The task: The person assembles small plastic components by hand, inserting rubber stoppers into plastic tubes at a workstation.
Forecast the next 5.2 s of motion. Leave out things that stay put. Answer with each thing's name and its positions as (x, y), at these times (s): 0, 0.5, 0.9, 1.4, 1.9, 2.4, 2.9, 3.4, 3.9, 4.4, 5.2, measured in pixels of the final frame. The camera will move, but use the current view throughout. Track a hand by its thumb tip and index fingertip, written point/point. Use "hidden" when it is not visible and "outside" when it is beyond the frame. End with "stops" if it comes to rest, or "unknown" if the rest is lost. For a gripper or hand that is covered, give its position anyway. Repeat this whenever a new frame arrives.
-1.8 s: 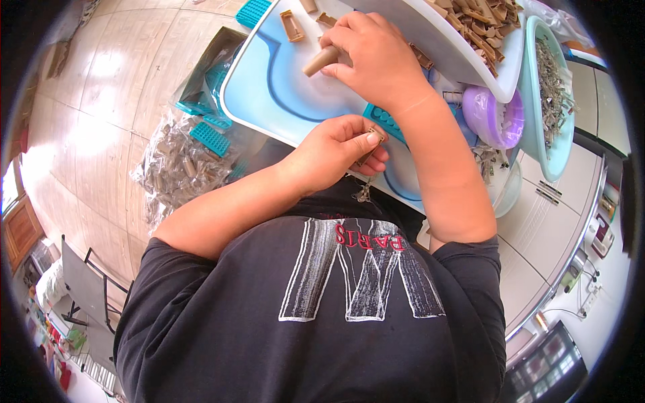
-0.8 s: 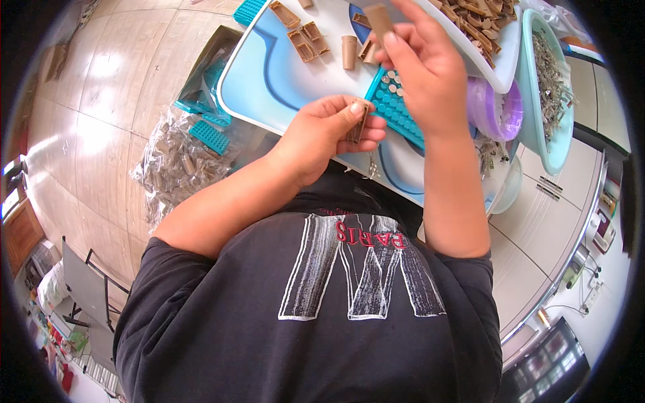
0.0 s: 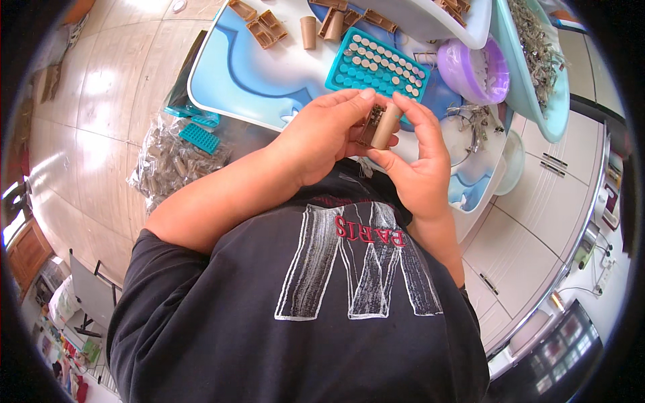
brown plastic shell half with LED wire: (371, 123) (366, 123) (379, 123) (387, 121) (380, 110) (376, 107) (368, 119) (363, 117) (372, 125) (374, 129) (379, 132)
brown plastic shell cover: (386, 126) (376, 127) (384, 124) (392, 121) (377, 113) (374, 108) (371, 120) (365, 117) (374, 125) (376, 129) (381, 132)
small white plastic tab: hidden hidden hidden hidden hidden hidden hidden (492, 60) (393, 121) (391, 120) (394, 128)
left hand: (370, 95)/(390, 105) (366, 95)/(391, 107) (387, 131)/(391, 103) (378, 134)/(395, 82) (379, 116)/(384, 92) (378, 104)/(384, 86) (377, 106)/(385, 98) (362, 93)/(381, 95) (366, 98)/(389, 106) (370, 105)/(391, 112) (379, 111)/(396, 122)
right hand: (370, 153)/(397, 101) (365, 154)/(387, 103) (371, 146)/(390, 104) (394, 125)/(390, 108) (378, 135)/(389, 117) (392, 129)/(392, 121) (476, 61)/(476, 52) (493, 62)/(493, 58) (399, 127)/(406, 124) (395, 126)/(401, 124) (398, 129)/(404, 128)

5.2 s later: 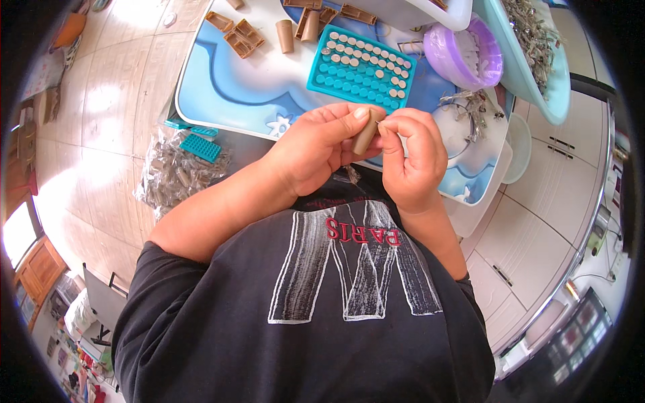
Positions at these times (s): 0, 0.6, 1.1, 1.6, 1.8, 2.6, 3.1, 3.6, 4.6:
brown plastic shell half with LED wire: (366, 130) (366, 143) hidden hidden hidden hidden hidden hidden hidden
brown plastic shell cover: (368, 130) (368, 146) hidden hidden hidden hidden hidden hidden hidden
hollow brown plastic shell half: (239, 44) (239, 44) (235, 44) (224, 53) (238, 60) (354, 152) hidden hidden hidden
LED wire string with circuit board: hidden hidden hidden hidden hidden hidden (458, 118) (474, 119) (491, 151)
bundled silver LED wire: hidden hidden hidden hidden hidden (462, 120) (455, 111) (453, 132) (468, 124)
left hand: (363, 108)/(383, 117) (363, 106)/(374, 111) (249, 37)/(224, 30) (242, 55)/(228, 33) (253, 55)/(250, 41) (369, 136)/(379, 139) (435, 141)/(440, 120) (418, 148)/(421, 141) (470, 132)/(458, 128)
right hand: (384, 124)/(390, 123) (392, 144)/(393, 114) (519, 205)/(515, 203) (502, 173)/(506, 171) (469, 144)/(476, 141) (488, 131)/(502, 115) (462, 130)/(467, 131) (473, 129)/(474, 131) (502, 168)/(489, 170)

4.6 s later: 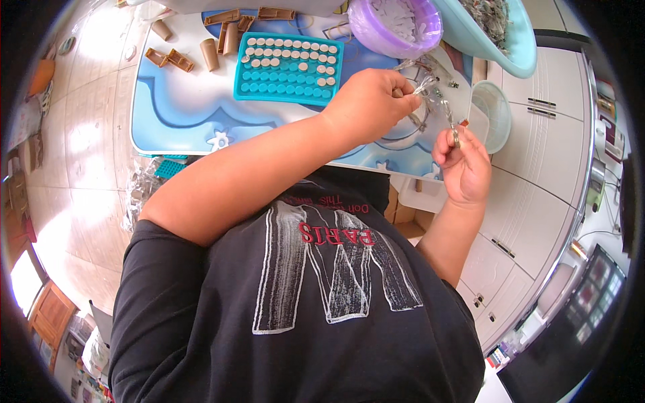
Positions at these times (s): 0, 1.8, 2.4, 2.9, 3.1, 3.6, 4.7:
hollow brown plastic shell half: hidden (394, 106) (388, 92) (316, 137) (297, 131) hidden hidden
LED wire string with circuit board: (450, 119) (451, 135) (431, 150) (329, 179) (320, 172) (326, 149) (305, 143)
bundled silver LED wire: (421, 96) (422, 105) (411, 109) (396, 106) stops
left hand: (420, 103)/(408, 102) (416, 116)/(402, 116) (409, 98)/(402, 88) (361, 149)/(347, 157) (339, 138)/(334, 144) (298, 124)/(313, 128) (305, 118)/(322, 132)
right hand: (466, 135)/(452, 141) (455, 140)/(462, 141) (432, 151)/(434, 153) (347, 187)/(349, 184) (331, 183)/(337, 180) (327, 131)/(328, 120) (331, 116)/(340, 115)

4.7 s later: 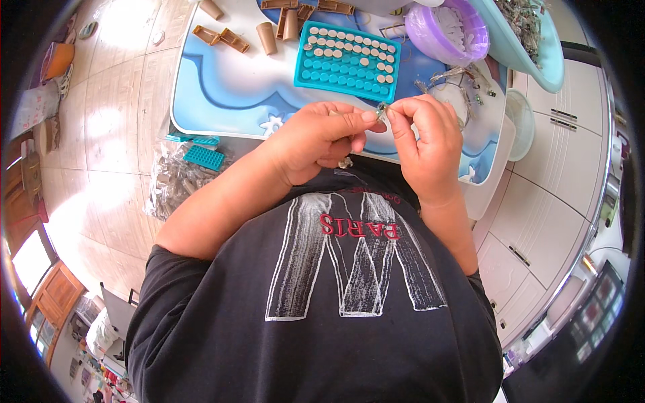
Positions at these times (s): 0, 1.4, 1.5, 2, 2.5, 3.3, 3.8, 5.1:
hollow brown plastic shell half: hidden (343, 114) (347, 115) (355, 122) (348, 107) (343, 106) (348, 116) (348, 107)
LED wire string with circuit board: (365, 136) (341, 159) (342, 149) (348, 167) (341, 155) (334, 149) (340, 149) (349, 145)
left hand: (367, 112)/(379, 127) (329, 78)/(361, 86) (331, 81)/(362, 88) (353, 101)/(369, 95) (341, 89)/(351, 82) (337, 87)/(346, 77) (341, 100)/(352, 93) (342, 95)/(349, 87)
right hand: (392, 113)/(402, 113) (366, 105)/(374, 103) (367, 104)/(375, 101) (369, 104)/(377, 103) (348, 133)/(370, 116) (343, 134)/(346, 121) (356, 120)/(363, 102) (385, 94)/(391, 86)

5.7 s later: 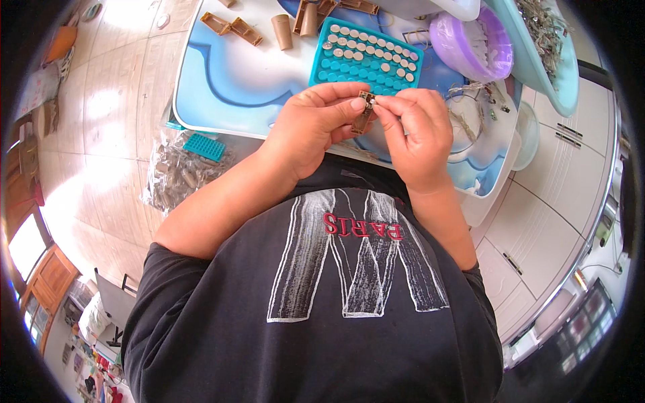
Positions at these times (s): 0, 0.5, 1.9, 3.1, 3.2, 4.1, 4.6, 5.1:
hollow brown plastic shell half: (363, 113) (364, 111) (358, 111) (342, 111) (350, 113) (359, 119) (385, 120) (385, 107)
brown plastic shell cover: (282, 31) (282, 31) (282, 31) (365, 100) (367, 114) (366, 120) (389, 120) (385, 109)
LED wire string with circuit board: (363, 153) (363, 152) (352, 146) (336, 154) (342, 153) hidden hidden hidden
silver button battery: (371, 102) (369, 102) hidden (343, 105) (351, 107) hidden hidden hidden
silver button battery: (385, 66) (385, 66) (364, 96) (343, 100) (352, 102) hidden hidden hidden
left hand: (357, 99)/(365, 90) (359, 97)/(366, 90) (352, 94)/(362, 89) (330, 80)/(353, 83) (331, 77)/(359, 85) (359, 91)/(378, 91) (382, 135)/(378, 71) (388, 121)/(397, 83)
right hand: (380, 108)/(387, 103) (397, 80)/(399, 67) (371, 109)/(373, 100) (367, 124)/(382, 77) (371, 138)/(384, 91) (373, 142)/(380, 102) (384, 127)/(386, 105) (393, 126)/(392, 99)

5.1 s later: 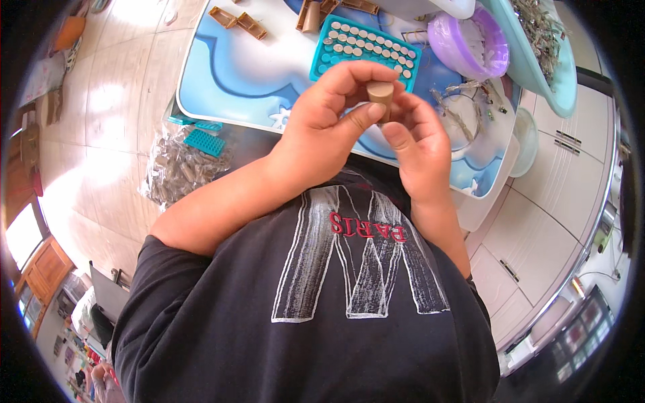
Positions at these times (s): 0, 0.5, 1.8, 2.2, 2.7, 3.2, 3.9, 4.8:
hollow brown plastic shell half: (380, 99) (388, 112) (368, 117) (373, 113) (378, 116) (379, 117) (378, 117) (385, 121)
brown plastic shell cover: (380, 101) (386, 114) (369, 117) (375, 113) (380, 116) (381, 117) (380, 117) (387, 121)
LED wire string with circuit board: hidden hidden (341, 162) (351, 162) (354, 161) (354, 161) (353, 158) (360, 158)
small white plastic tab: hidden hidden hidden hidden (496, 46) (500, 49) (421, 94) (402, 110)
left hand: (383, 111)/(392, 75) (387, 111)/(398, 96) (369, 90)/(386, 96) (366, 89)/(392, 100) (374, 91)/(394, 103) (375, 93)/(392, 103) (372, 92)/(394, 101) (382, 93)/(406, 107)
right hand: (388, 117)/(388, 93) (380, 132)/(395, 119) (486, 43)/(489, 37) (463, 30)/(460, 22) (505, 47)/(503, 44) (512, 49)/(507, 38) (437, 95)/(438, 92) (410, 113)/(415, 110)

